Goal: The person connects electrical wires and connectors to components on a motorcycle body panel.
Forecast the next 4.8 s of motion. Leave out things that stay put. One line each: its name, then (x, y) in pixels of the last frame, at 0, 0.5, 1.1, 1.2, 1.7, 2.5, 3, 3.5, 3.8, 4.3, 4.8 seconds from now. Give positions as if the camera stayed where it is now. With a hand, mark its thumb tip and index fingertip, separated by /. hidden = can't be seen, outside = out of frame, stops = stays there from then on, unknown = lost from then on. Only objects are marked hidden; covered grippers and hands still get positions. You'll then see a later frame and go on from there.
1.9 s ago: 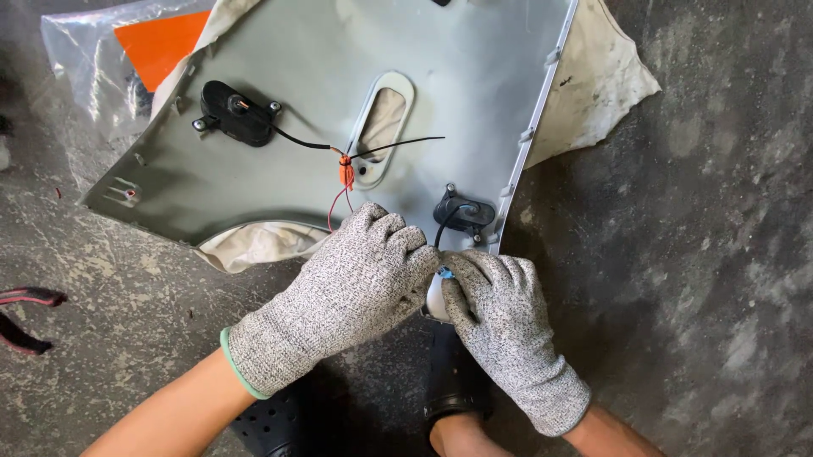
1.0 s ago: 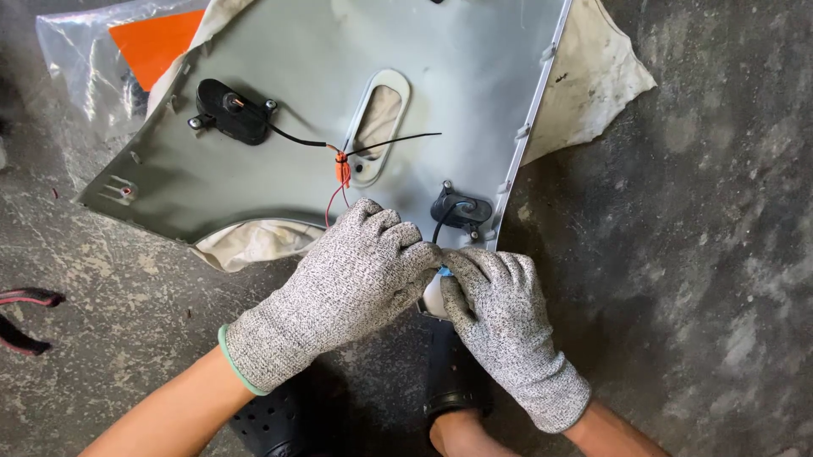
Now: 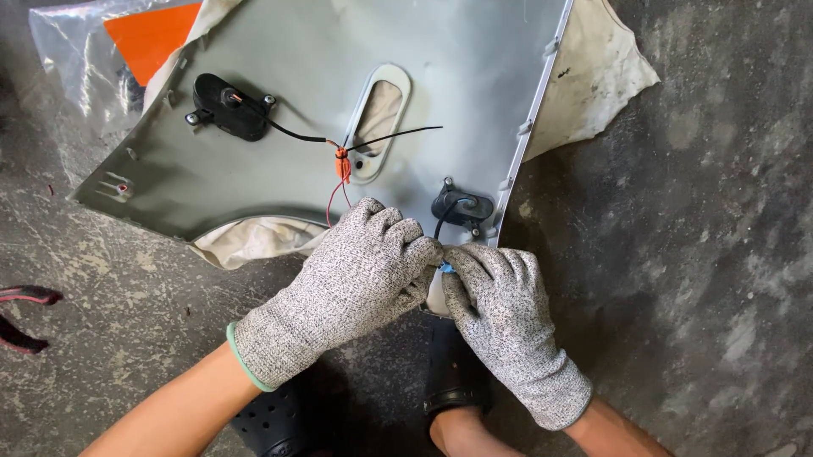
blue wire connector: (447, 268) (448, 263) (449, 264) (449, 262) (468, 272) stops
thin red wire: (328, 212) (323, 208) (324, 220) (329, 218) (347, 231) stops
left hand: (419, 281)/(426, 258) (407, 284)/(418, 258) (411, 294)/(420, 268) (413, 293)/(425, 267) (424, 295)/(452, 273) (442, 302)/(452, 267) (442, 302)/(447, 267) (445, 297)/(447, 272) (429, 288)/(445, 265) (423, 286)/(449, 264) (419, 288)/(449, 261)
right hand: (448, 284)/(454, 254) (459, 275)/(457, 248) (464, 278)/(458, 249) (464, 278)/(461, 249) (470, 294)/(481, 263) (468, 298)/(487, 271) stops

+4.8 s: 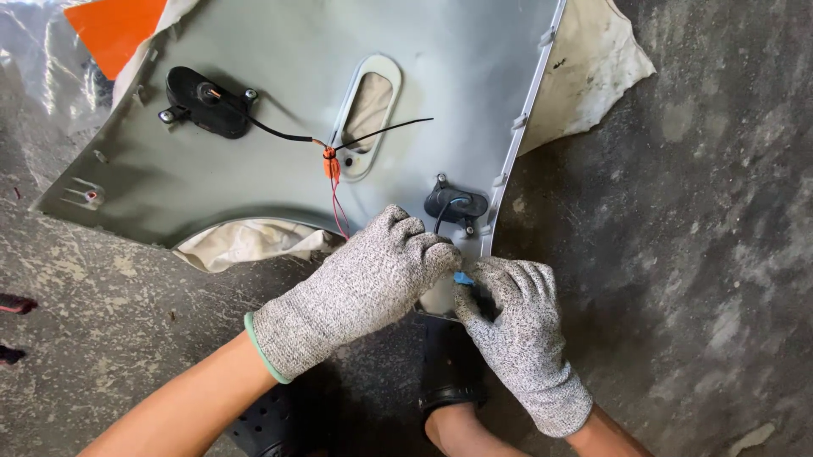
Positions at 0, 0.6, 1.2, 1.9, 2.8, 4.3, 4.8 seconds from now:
blue wire connector: (462, 278) (463, 286) (431, 291) stops
thin red wire: (343, 231) (370, 243) stops
thin black and red wire: (337, 202) (337, 202) (337, 202) (336, 239) (301, 257) (362, 283) (334, 270)
left hand: (413, 286)/(443, 259) (348, 274)/(377, 180) (330, 297)/(321, 270) (352, 259)/(331, 259) (337, 279)/(340, 287) (401, 363)/(388, 340) (410, 350)/(416, 312)
right hand: (459, 297)/(478, 270) (460, 295)/(471, 265) (457, 308)/(472, 259) (432, 296)/(445, 252) (390, 245)/(388, 212) (452, 336)/(448, 313) (442, 343)/(444, 316)

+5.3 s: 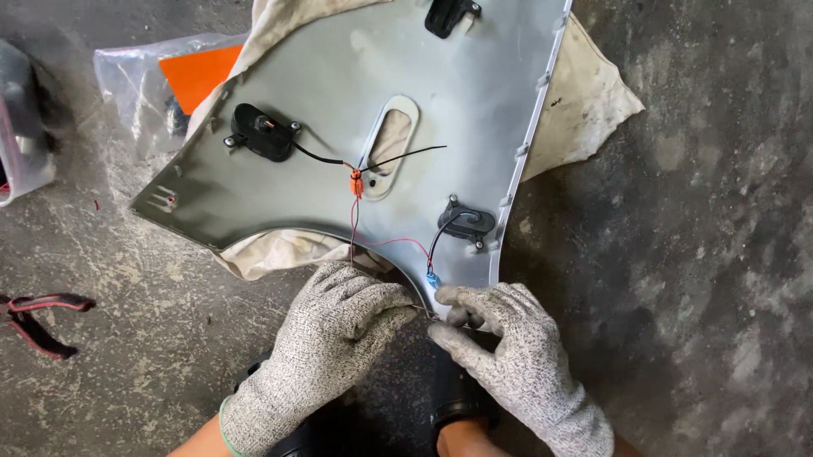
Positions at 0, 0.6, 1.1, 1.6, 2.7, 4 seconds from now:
thin black and red wire: (352, 251) (341, 246) (339, 245) (335, 240) (342, 236) (342, 239)
left hand: (402, 327)/(404, 300) (396, 316)/(400, 293) (394, 311)/(395, 287) (399, 296)/(398, 278) (412, 296)/(408, 277) (416, 288)/(406, 275)
right hand: (437, 336)/(445, 295) (440, 307)/(461, 257) (430, 306)/(447, 265) (432, 290)/(440, 273) (438, 292)/(447, 270) (437, 290)/(447, 266)

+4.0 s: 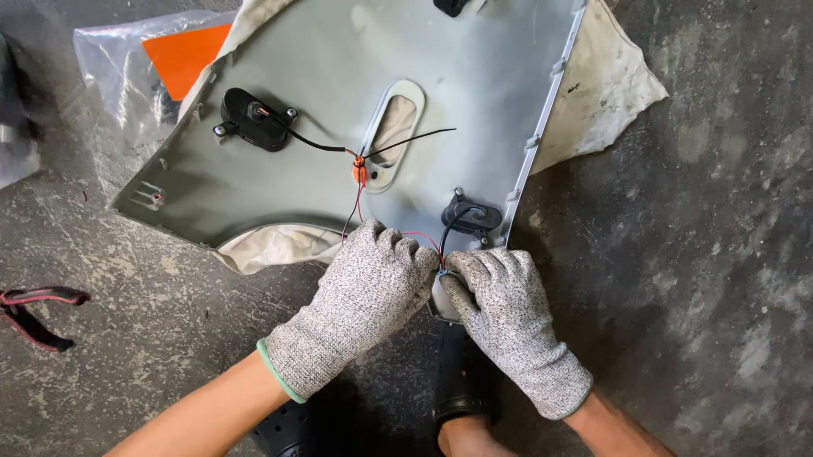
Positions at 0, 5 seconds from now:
blue wire connector: (442, 272) (417, 247)
left hand: (422, 283)/(412, 270) outside

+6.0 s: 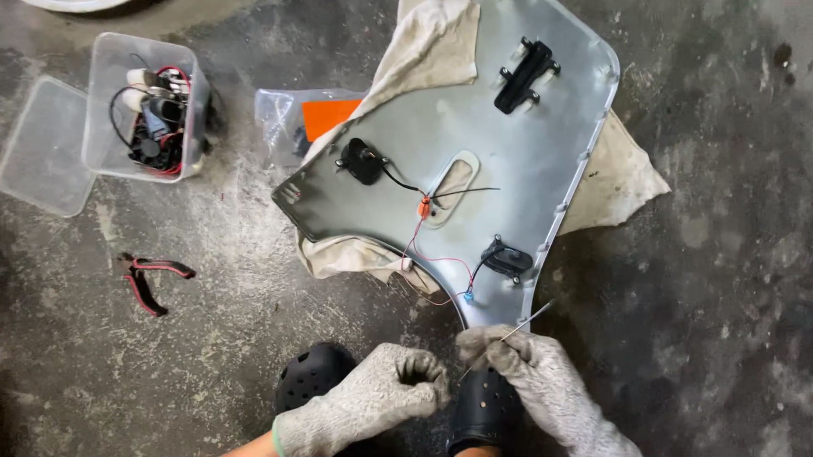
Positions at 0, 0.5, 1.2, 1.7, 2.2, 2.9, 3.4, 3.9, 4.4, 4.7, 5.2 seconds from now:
blue wire connector: (469, 297) (469, 297) (469, 297) (469, 297) (470, 302) (472, 310) (480, 313) hidden hidden hidden (471, 299)
thin black and red wire: (412, 283) (412, 283) (412, 283) (412, 283) (406, 285) (405, 272) (416, 265) (417, 267) (419, 268) (421, 270) (408, 276)
black zip tie: (507, 336) (504, 369) hidden hidden hidden hidden hidden hidden hidden hidden hidden
left hand: (435, 402)/(441, 403) (476, 392)/(482, 391) (457, 399)/(456, 402) (437, 331)/(432, 313) (445, 320)/(447, 309) (461, 296)/(460, 297) (475, 289)/(475, 285) (474, 292)/(472, 294) (476, 295)/(475, 294) (475, 302)/(469, 295) (420, 366)/(445, 362)
right hand: (492, 343)/(470, 342) (500, 371)/(493, 364) (475, 405)/(468, 381) (468, 328)/(487, 298) (469, 313)/(482, 298) (477, 305)/(481, 308) (485, 307)/(486, 309) (490, 307)/(493, 302) (482, 312)/(488, 304) (482, 313)/(493, 317) (494, 313)/(503, 303)

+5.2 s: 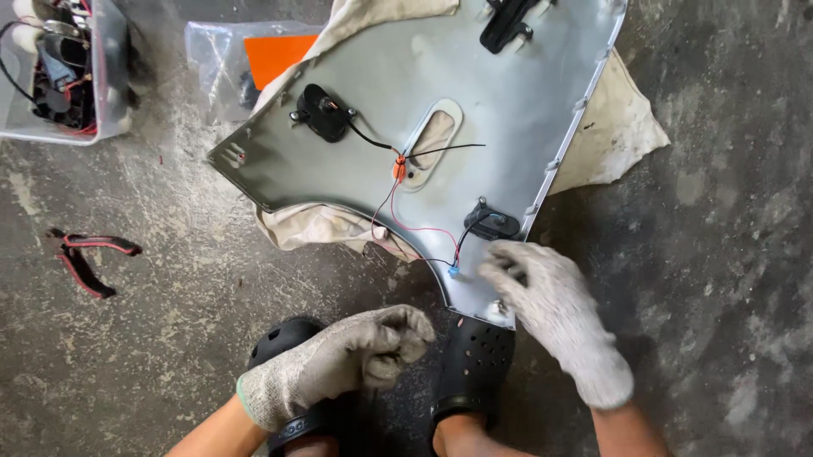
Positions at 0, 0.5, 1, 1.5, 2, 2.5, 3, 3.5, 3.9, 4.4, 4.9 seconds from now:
black zip tie: hidden hidden (441, 327) (449, 298) (432, 262) (448, 263) (455, 263) (446, 262) (444, 267) (454, 271) (455, 270)
left hand: (394, 346)/(422, 338) (413, 357)/(455, 342) (423, 316)/(442, 331) (427, 327)/(428, 334) (397, 288)/(398, 281) (418, 274)/(419, 265) (434, 272)/(432, 267) (404, 297)/(408, 270) (420, 294)/(426, 274) (449, 288)/(451, 276) (453, 286)/(450, 280)
right hand: (476, 280)/(486, 267) (424, 332)/(425, 314) (484, 273)/(489, 265) (483, 271)/(487, 263) (473, 264)/(478, 244) (482, 270)/(497, 244) (486, 271)/(480, 252) (480, 263)/(480, 248) (475, 273)/(475, 256) (479, 282)/(466, 254) (482, 280)/(466, 255)

